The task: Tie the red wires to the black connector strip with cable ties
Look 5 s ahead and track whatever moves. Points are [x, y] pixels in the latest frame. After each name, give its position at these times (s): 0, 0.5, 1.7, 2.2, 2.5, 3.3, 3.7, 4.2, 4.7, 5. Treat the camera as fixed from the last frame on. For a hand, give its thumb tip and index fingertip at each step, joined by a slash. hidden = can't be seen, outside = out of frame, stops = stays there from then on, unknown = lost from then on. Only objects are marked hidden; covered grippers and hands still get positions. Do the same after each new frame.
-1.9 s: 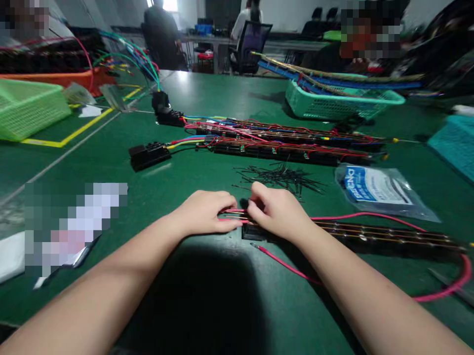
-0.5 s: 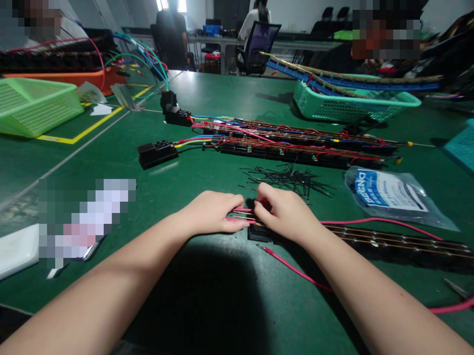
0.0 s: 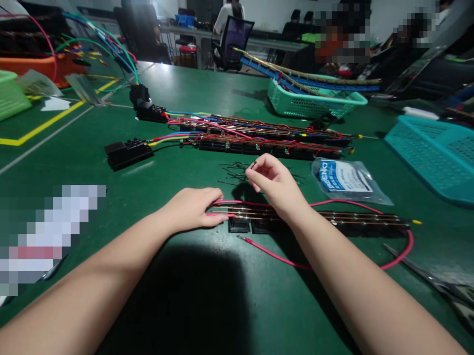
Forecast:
black connector strip with red wires: [320, 221] [320, 222] [330, 221] [326, 219] [326, 218] [338, 224] [337, 224] [326, 219] stops
black cable tie: [251, 170] [247, 179] [246, 180] [243, 186] [239, 187] [237, 187] [237, 191] [239, 185] [238, 188] [240, 193]
left hand: [226, 216]/[217, 206] [227, 216]/[224, 205] [234, 212]/[228, 208] [227, 197]/[228, 200] [226, 197]/[227, 199] [229, 149]/[230, 159] [224, 202]/[217, 205] [223, 215]/[227, 201] stops
right hand: [246, 170]/[253, 172] [244, 175]/[249, 177] [245, 184]/[249, 185] [243, 179]/[251, 180] [241, 181]/[249, 182] [241, 178]/[249, 178] [242, 180]/[249, 177] [249, 170]/[253, 173] [243, 180]/[249, 180] [241, 187]/[247, 184]

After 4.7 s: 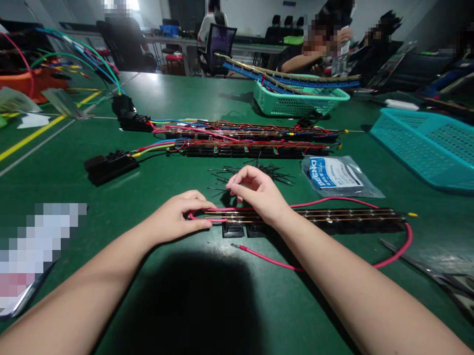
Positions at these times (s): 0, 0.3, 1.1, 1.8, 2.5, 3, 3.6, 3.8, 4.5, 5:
black cable tie: [224, 194] [226, 199] [225, 200] [219, 208] [218, 215] [216, 214] [215, 208] [216, 204] stops
left hand: [212, 224]/[218, 211] [212, 224]/[217, 211] [213, 221]/[219, 208] [215, 220]/[217, 205] [215, 220]/[220, 209] [214, 203]/[215, 209] [220, 202]/[214, 198] [219, 204]/[216, 202] [215, 202]/[221, 205] [215, 203]/[219, 203]
right hand: [229, 186]/[236, 185] [227, 193]/[234, 189] [230, 197]/[237, 195] [224, 214]/[226, 212] [224, 221]/[223, 224] [223, 222]/[222, 225] [218, 214]/[216, 216] [218, 208]/[217, 208] [216, 207]/[223, 207] [218, 207]/[223, 204]

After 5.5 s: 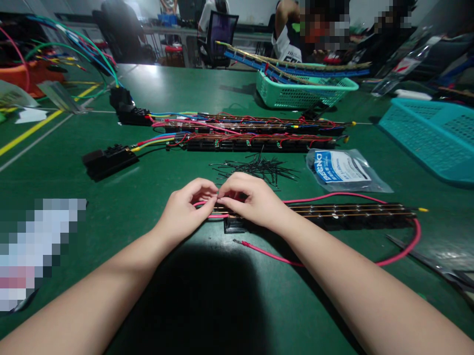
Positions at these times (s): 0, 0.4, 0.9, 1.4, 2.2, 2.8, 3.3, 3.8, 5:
black connector strip with red wires: [319, 216] [320, 215] [320, 216] [321, 215] [321, 216] [319, 216] [316, 212] [310, 210] [311, 210]
left hand: [218, 198]/[217, 192] [221, 199]/[217, 194] [221, 199]/[218, 198] [222, 200]/[218, 199] [222, 203]/[219, 201] [218, 203]/[216, 202] [213, 197]/[211, 196] stops
right hand: [221, 199]/[219, 199] [225, 198]/[221, 199] [222, 198]/[219, 200] [223, 198]/[223, 201] [230, 189]/[230, 191] [214, 228]/[222, 204] [217, 212]/[227, 202] [213, 214]/[223, 205] [215, 214]/[222, 208]

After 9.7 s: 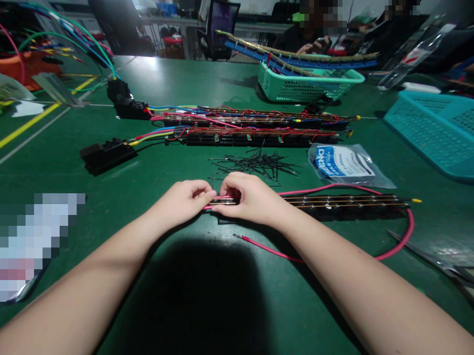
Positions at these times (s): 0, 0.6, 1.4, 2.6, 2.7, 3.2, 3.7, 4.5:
black cable tie: [216, 190] [215, 187] [216, 191] [211, 181] [212, 181] [211, 182] [210, 183] [210, 190]
black cable tie: hidden hidden hidden hidden hidden hidden [241, 169] [234, 185]
left hand: [216, 193]/[211, 202] [216, 195]/[209, 204] [218, 196]/[208, 207] [217, 188]/[212, 189] [217, 189]/[211, 190] [215, 192]/[211, 197] [214, 191]/[206, 203] [211, 184]/[210, 191]
right hand: [215, 208]/[225, 200] [216, 207]/[228, 200] [216, 213]/[228, 199] [212, 215]/[224, 201] [212, 215]/[224, 201] [211, 216]/[223, 200] [244, 170]/[241, 170] [240, 185]/[238, 186]

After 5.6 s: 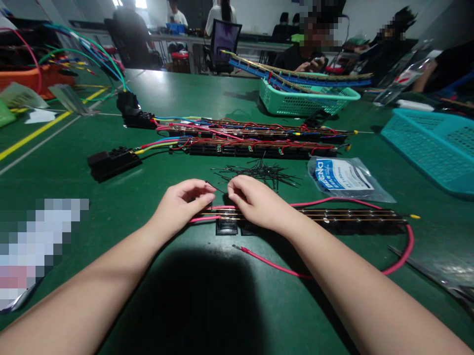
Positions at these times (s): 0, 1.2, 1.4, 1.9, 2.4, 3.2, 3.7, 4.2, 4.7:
black connector strip with red wires: [311, 220] [309, 220] [309, 220] [309, 220] [308, 220] [300, 216] [295, 217] [294, 217] [290, 219]
black cable tie: [221, 191] [223, 197] [222, 198] [227, 193] [227, 195] [230, 193] stops
left hand: [216, 197]/[213, 192] [213, 199]/[216, 200] [213, 200]/[216, 201] [225, 221]/[219, 202] [224, 219]/[218, 204] [213, 208]/[212, 197] [212, 207]/[206, 190] [220, 220]/[216, 202] [214, 218]/[206, 212]
right hand: [234, 195]/[232, 199] [228, 200]/[230, 196] [225, 207]/[228, 201] [236, 190]/[239, 186] [235, 184]/[242, 179] [235, 182]/[242, 177] [235, 184]/[241, 179] [234, 184]/[240, 180] [239, 178]/[244, 174]

